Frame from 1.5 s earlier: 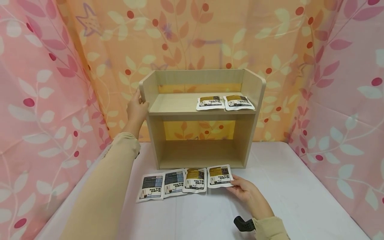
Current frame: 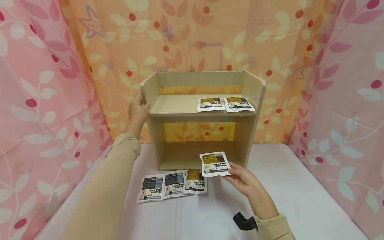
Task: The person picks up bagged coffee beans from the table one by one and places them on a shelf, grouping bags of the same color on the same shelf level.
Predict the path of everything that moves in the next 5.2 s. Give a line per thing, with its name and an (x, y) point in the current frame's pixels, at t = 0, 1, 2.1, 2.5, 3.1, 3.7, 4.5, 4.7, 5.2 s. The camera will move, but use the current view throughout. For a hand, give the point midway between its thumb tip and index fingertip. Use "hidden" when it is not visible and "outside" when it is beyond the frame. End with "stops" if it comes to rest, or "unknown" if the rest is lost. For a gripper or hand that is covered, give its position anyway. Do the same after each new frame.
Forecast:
yellow and white coffee bag: (215, 164) (212, 154) (206, 147) (203, 144) (202, 136) (199, 125) (195, 111) (195, 110) (194, 107)
right hand: (227, 167) (226, 156) (221, 149) (220, 146) (219, 139) (216, 127) (210, 112) (209, 111) (207, 106)

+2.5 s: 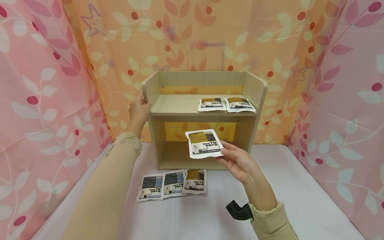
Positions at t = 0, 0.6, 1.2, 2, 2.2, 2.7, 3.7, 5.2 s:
yellow and white coffee bag: (204, 143) (203, 136) (200, 125) (197, 111) (196, 110) (195, 107) (191, 103) (188, 104)
right hand: (220, 146) (220, 139) (217, 127) (212, 112) (210, 111) (208, 106) (202, 101) (206, 103)

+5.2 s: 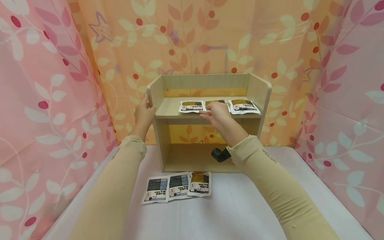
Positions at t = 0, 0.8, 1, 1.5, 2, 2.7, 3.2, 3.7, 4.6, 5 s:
right hand: (210, 105) (222, 122) (225, 128) (226, 140) (225, 156) (224, 167) (222, 176) (219, 186) (210, 192) (209, 189)

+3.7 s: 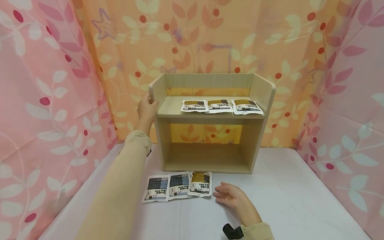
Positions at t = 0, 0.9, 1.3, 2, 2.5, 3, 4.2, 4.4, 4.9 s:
yellow and white coffee bag: (200, 183) (200, 183) (200, 183) (201, 180) (203, 175) (204, 169) (206, 155) (207, 152) (206, 149)
right hand: (220, 187) (210, 193) (209, 190) (210, 187) (213, 182) (216, 177) (221, 162) (221, 159) (221, 155)

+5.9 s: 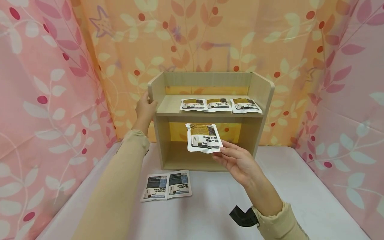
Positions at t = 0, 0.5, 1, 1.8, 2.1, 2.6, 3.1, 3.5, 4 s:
yellow and white coffee bag: (204, 138) (202, 130) (200, 123) (195, 113) (193, 110) (188, 106) (180, 104) (176, 102) (170, 103)
right hand: (219, 145) (218, 137) (215, 129) (208, 118) (206, 114) (201, 107) (192, 102) (184, 102) (181, 102)

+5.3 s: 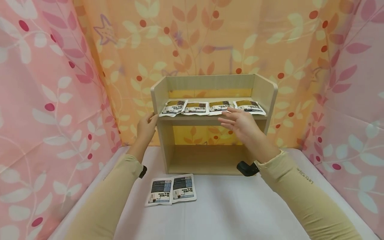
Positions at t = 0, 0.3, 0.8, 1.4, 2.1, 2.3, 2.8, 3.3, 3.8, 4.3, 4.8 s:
blue and white coffee bag: (160, 191) (160, 191) (160, 191) (160, 191) (161, 191) (160, 191) (160, 190) (161, 189) (163, 187) (169, 181) (177, 176)
left hand: (155, 114) (154, 129) (156, 153) (150, 175) (145, 193) (146, 195) (149, 197) unknown
right hand: (228, 110) (242, 113) (265, 125) (261, 135) (258, 143) stops

